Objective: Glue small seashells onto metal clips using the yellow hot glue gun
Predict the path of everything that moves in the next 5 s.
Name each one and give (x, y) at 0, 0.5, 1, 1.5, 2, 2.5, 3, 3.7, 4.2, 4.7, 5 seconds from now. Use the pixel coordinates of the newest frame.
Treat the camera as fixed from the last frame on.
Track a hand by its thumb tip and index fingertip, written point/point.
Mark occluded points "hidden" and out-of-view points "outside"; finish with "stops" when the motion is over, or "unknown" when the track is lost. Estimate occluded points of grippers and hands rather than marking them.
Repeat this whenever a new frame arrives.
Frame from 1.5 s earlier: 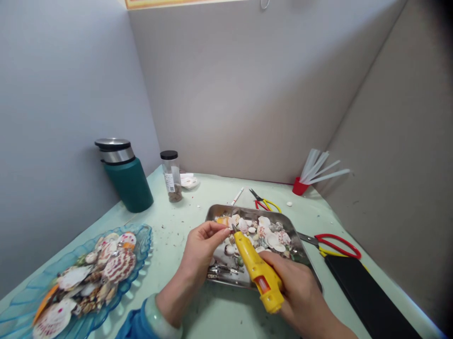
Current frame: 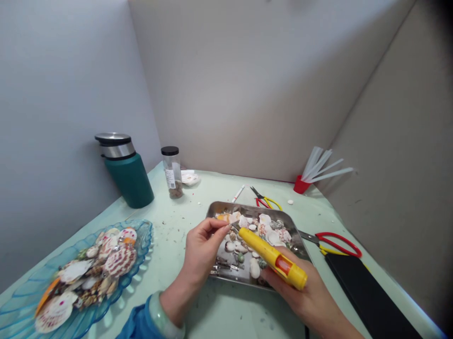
yellow hot glue gun: (271, 257) (273, 252) (273, 252) (270, 255) (272, 253) (268, 261) (269, 261) (261, 266) (268, 254) stops
right hand: (263, 267)/(262, 262) (265, 263)/(267, 266) (265, 263)/(268, 268) (264, 265)/(265, 267) (264, 264)/(265, 265) (263, 270)/(262, 264) (265, 267)/(261, 262) (263, 274)/(257, 262) (278, 269)/(265, 250) (275, 270)/(270, 253) (276, 269)/(269, 253)

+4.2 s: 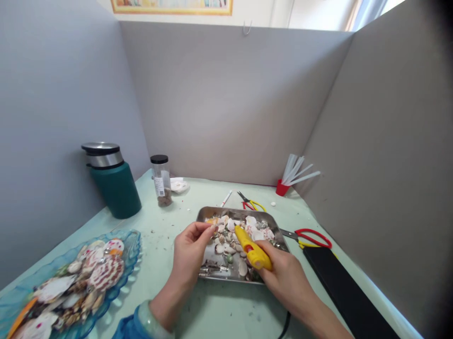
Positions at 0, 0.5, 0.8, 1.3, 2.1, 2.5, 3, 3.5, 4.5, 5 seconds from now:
yellow hot glue gun: (253, 250) (256, 249) (256, 248) (256, 255) (242, 261) stops
small metal clip: (217, 226) (217, 228) (217, 229) (215, 226) (208, 225) (208, 224) (208, 224) (210, 224) (221, 231) (223, 233)
left hand: (217, 226)/(215, 229) (219, 228)/(213, 229) (219, 228)/(214, 230) (214, 227)/(212, 228) (209, 225)/(208, 226) (207, 224)/(205, 225) (208, 224)/(206, 225) (209, 225)/(209, 226) (216, 237)/(220, 235) (219, 238)/(222, 237)
right hand: (262, 264)/(251, 248) (261, 265)/(256, 251) (261, 264)/(255, 251) (264, 266)/(262, 254) (243, 241)/(239, 237) (223, 237)/(220, 229) unknown

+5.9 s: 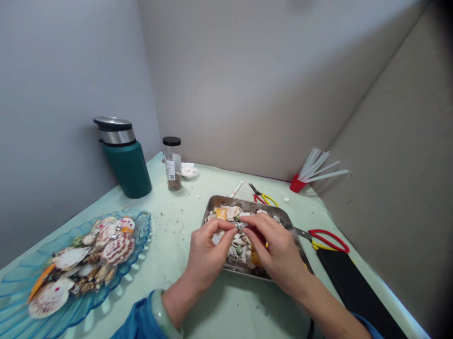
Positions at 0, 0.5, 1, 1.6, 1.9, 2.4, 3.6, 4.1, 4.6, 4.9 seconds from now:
left hand: (234, 230)/(236, 233) (234, 223)/(233, 228) (235, 223)/(233, 222) (234, 224)/(236, 224) (240, 230)/(241, 223) (240, 230)/(238, 226) (245, 232)/(240, 229) (242, 228)/(238, 225) stops
right hand: (248, 229)/(240, 223) (247, 229)/(242, 209) (246, 228)/(240, 218) (245, 226)/(237, 219) (246, 223)/(235, 225) (251, 227)/(245, 227) (250, 232)/(245, 233) (249, 232)/(242, 229) stops

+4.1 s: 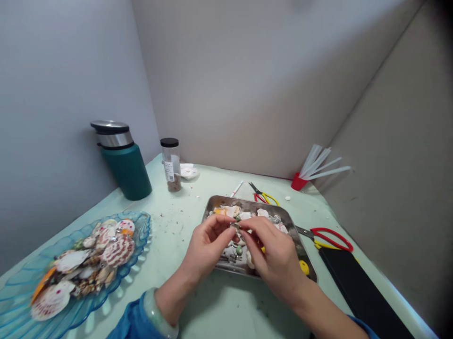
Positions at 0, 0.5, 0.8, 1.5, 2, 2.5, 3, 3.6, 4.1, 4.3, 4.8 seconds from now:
right hand: (247, 233)/(240, 229) (245, 234)/(239, 232) (246, 235)/(238, 232) (246, 235)/(240, 236) (247, 232)/(241, 233) (248, 231)/(242, 233) stops

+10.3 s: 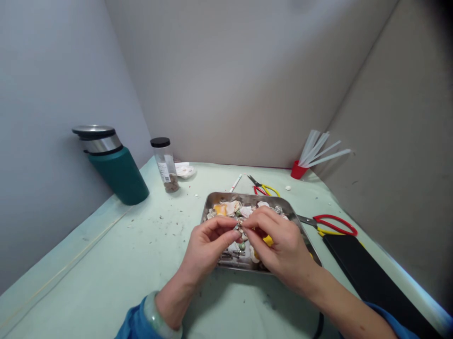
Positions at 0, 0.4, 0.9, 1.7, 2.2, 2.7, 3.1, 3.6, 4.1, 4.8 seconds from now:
yellow hot glue gun: (267, 242) (267, 242) (267, 242) (267, 242) (267, 242) (267, 242) (263, 244) (267, 244) (315, 207) (272, 259)
small metal clip: (239, 226) (237, 225) (236, 223) (235, 224) (233, 229) (233, 229) (226, 223) (221, 218) (229, 217) (233, 219)
small white seashell: (240, 228) (238, 226) (237, 225) (235, 223) (231, 226) (231, 227) (223, 221) (219, 215) (227, 215) (230, 217)
left hand: (241, 232)/(240, 228) (240, 229)/(239, 226) (236, 226)/(238, 222) (237, 227)/(238, 221) (233, 227)/(236, 220) (234, 230)/(233, 222) (229, 222)/(228, 215) (221, 217)/(220, 210) (232, 217)/(231, 210) (234, 218)/(232, 214)
right hand: (250, 227)/(245, 234) (251, 228)/(242, 231) (249, 228)/(242, 229) (246, 230)/(242, 232) (243, 235)/(241, 239) (245, 234)/(242, 239) (262, 237)/(266, 236) (282, 253)/(277, 243) (307, 218)/(292, 210) (269, 268)/(262, 253)

